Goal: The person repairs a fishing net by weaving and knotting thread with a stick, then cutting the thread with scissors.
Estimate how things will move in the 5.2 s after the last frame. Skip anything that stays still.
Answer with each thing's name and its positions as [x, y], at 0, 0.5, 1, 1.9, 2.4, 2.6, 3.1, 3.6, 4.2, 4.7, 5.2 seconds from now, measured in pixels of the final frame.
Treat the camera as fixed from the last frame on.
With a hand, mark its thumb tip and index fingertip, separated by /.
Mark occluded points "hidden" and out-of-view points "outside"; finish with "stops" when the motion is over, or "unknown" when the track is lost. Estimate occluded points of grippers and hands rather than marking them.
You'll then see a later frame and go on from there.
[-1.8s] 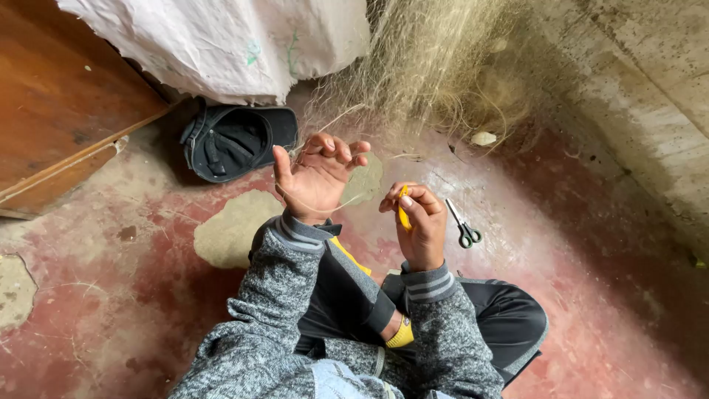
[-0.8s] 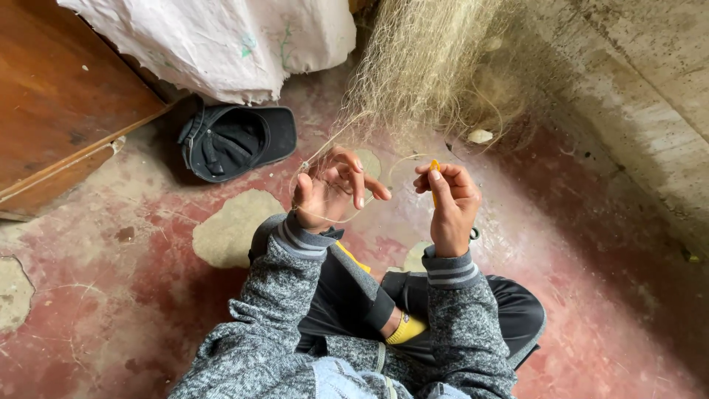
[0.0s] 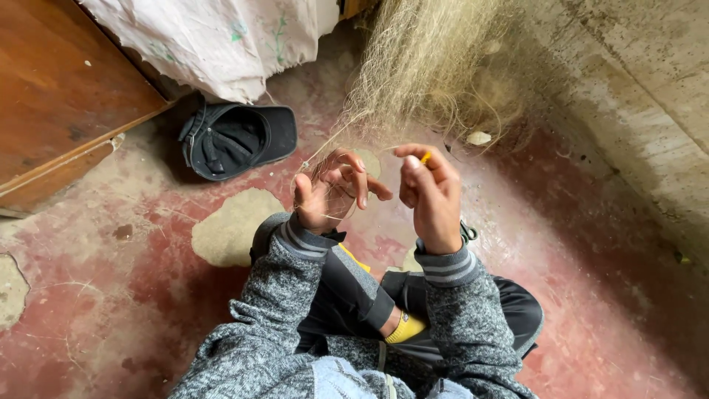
yellow netting needle: [422, 166] [414, 174] [418, 175] [476, 198] [529, 222] [523, 224] [501, 220] [485, 218] [482, 218] [487, 219] [480, 221]
pale fishing net: [423, 61] [425, 63] [424, 61] [461, 58] [499, 64] [503, 69] [516, 78] [509, 82] [514, 79] [525, 56] [512, 75]
left hand: [292, 182]/[360, 168] [294, 184]/[366, 171] [294, 184]/[368, 171] [399, 199]/[407, 176] [474, 115]/[459, 120] [455, 119]/[458, 162] [408, 153]/[427, 165] [383, 152]/[434, 153] [371, 218]/[427, 170] [426, 182]/[434, 165] [400, 170]/[422, 134]
right hand: [412, 162]/[401, 151] [389, 175]/[379, 160] [390, 167]/[385, 162] [448, 191]/[439, 194] [498, 213]/[485, 213] [494, 212]/[481, 212] [474, 205]/[464, 206] [457, 203]/[450, 204] [456, 203]/[449, 208] stops

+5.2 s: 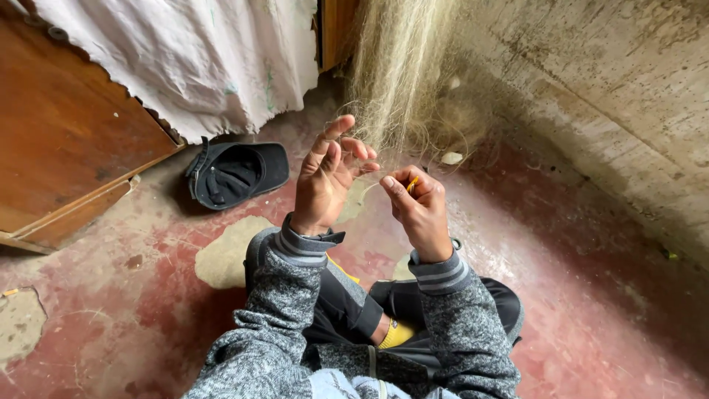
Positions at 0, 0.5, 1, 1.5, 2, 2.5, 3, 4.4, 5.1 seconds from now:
yellow netting needle: [410, 187] [417, 177] [422, 166] [428, 155] [418, 187] [437, 184] [470, 147] [442, 229] [411, 216]
pale fishing net: [403, 72] [394, 84] [400, 93] [419, 136] [391, 94] [399, 75] [428, 87] [427, 103] [395, 71]
left hand: [334, 145]/[351, 120] [336, 174]/[337, 144] [332, 187]/[352, 140] [395, 200]/[367, 159] [347, 172]/[336, 145] [350, 181]/[355, 162] [406, 225]/[416, 196] [312, 168]/[379, 182] [279, 148]/[334, 167]
right hand: [388, 178]/[385, 184] [393, 167]/[389, 172] [368, 258]/[359, 257] [414, 137]/[401, 137] [481, 181]/[405, 129] [430, 180]/[419, 164] [456, 119]/[445, 118] [437, 210]/[428, 193] [399, 204]/[396, 194]

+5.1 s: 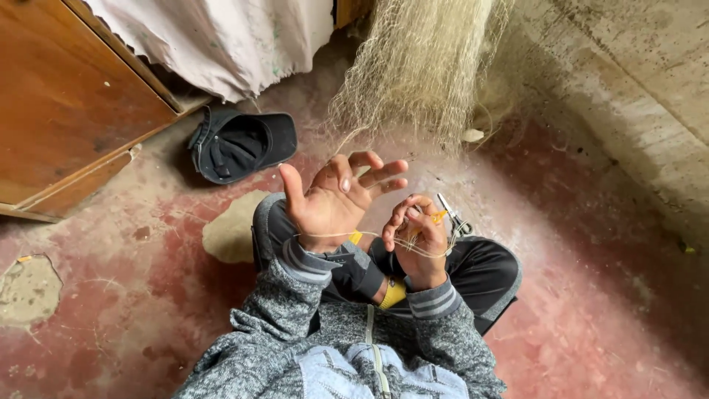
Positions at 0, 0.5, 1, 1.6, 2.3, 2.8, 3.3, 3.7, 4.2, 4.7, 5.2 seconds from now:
yellow netting needle: [423, 226] [442, 231] [514, 273] [545, 189] [433, 137] [547, 129] [531, 149] [504, 160] [485, 166] [427, 179] [409, 166]
pale fishing net: [421, 69] [441, 76] [465, 87] [447, 114] [408, 84] [427, 111] [410, 104] [409, 102] [411, 96] [423, 86] [417, 85]
left hand: [282, 167]/[344, 192] [294, 187]/[352, 205] [304, 199]/[367, 212] [385, 242]/[410, 214] [385, 218]/[397, 219] [350, 190]/[354, 197] [334, 180]/[346, 191] [339, 184]/[351, 196] [340, 181]/[347, 194] [342, 182]/[351, 196] [336, 174]/[347, 187]
right hand: [412, 212]/[409, 200] [437, 214]/[429, 194] [498, 265]/[526, 224] [522, 166]/[483, 182] [415, 114]/[380, 128] [559, 82]/[506, 99] [570, 126]/[491, 118] [512, 140]/[468, 133] [490, 162]/[474, 144] [431, 164]/[416, 166] [409, 161]/[397, 162]

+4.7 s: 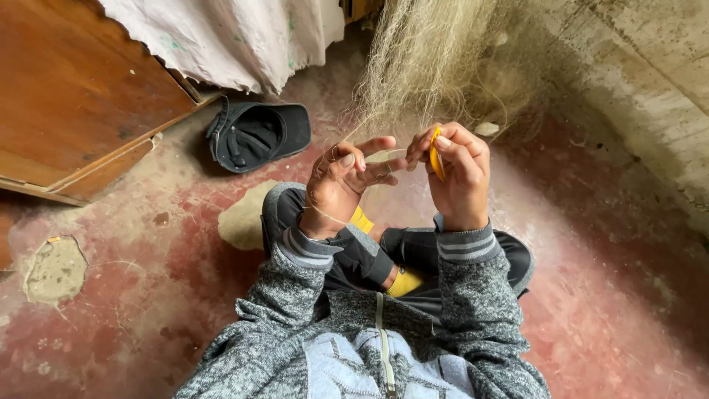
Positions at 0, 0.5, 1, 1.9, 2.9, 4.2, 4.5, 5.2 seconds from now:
yellow netting needle: [435, 154] [417, 142] [411, 126] [324, 211] [438, 191] [462, 174] [461, 181] [458, 179]
pale fishing net: [432, 61] [427, 60] [432, 53] [433, 57] [452, 63] [451, 67] [460, 65] [466, 70]
left hand: [351, 158]/[360, 171] [345, 150]/[356, 162] [347, 155]/[355, 168] [367, 162]/[375, 169] [396, 169]/[407, 181] [416, 175]/[427, 180] [417, 176]/[428, 182] [425, 173]/[432, 184]
right hand: [439, 139]/[425, 142] [417, 137]/[405, 138] [407, 126]/[401, 117] [323, 258]/[322, 256] [444, 183]/[442, 171] [462, 174]/[459, 156] [463, 181]/[460, 164] [461, 177]/[459, 164]

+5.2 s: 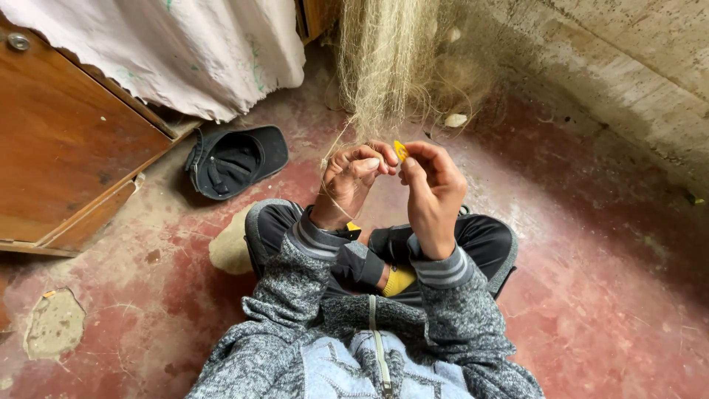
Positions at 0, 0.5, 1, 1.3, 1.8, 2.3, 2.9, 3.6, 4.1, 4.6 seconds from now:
yellow netting needle: [407, 162] [402, 157] [400, 146] [416, 145] [421, 144] [450, 191] [397, 151] [391, 129] [388, 132] [380, 134]
pale fishing net: [392, 61] [389, 59] [386, 60] [390, 61] [395, 65] [385, 71] [385, 74] [377, 70] [369, 69] [380, 61]
left hand: [375, 162]/[385, 171] [370, 161]/[380, 170] [375, 160]/[386, 168] [364, 154]/[376, 161] [367, 160]/[378, 164] [357, 152]/[366, 162] [351, 150]/[363, 153] [335, 129]/[348, 113] [327, 119]/[343, 116] [333, 117]/[342, 113]
right hand: [408, 160]/[406, 148] [402, 153]/[399, 141] [400, 144]/[400, 126] [415, 148]/[408, 134] [431, 144]/[424, 127] [445, 189]/[443, 180] [367, 152]/[361, 130] [368, 120]/[365, 117] stops

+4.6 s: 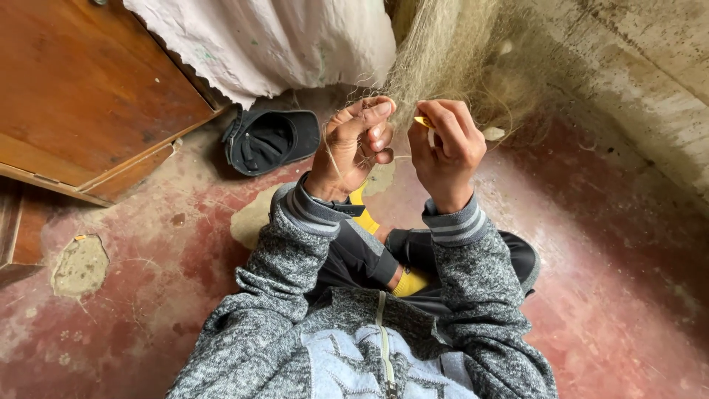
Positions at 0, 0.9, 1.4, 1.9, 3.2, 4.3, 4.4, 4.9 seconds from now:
yellow netting needle: [430, 126] [436, 129] [446, 127] [437, 126] [444, 168] [420, 194] [420, 194] [428, 195]
pale fishing net: [443, 53] [439, 60] [438, 65] [431, 68] stops
left hand: [385, 103]/[394, 102] [392, 109]/[393, 114] [391, 110]/[392, 114] [385, 109]/[386, 115] [389, 105]/[392, 113] [397, 119]/[399, 126] stops
right hand: [424, 114]/[414, 109] [423, 122]/[419, 121] [427, 123]/[421, 118] [418, 127]/[415, 124] [425, 165]/[418, 160] [412, 192]/[396, 169] [412, 193]/[393, 168] [418, 194]/[398, 164]

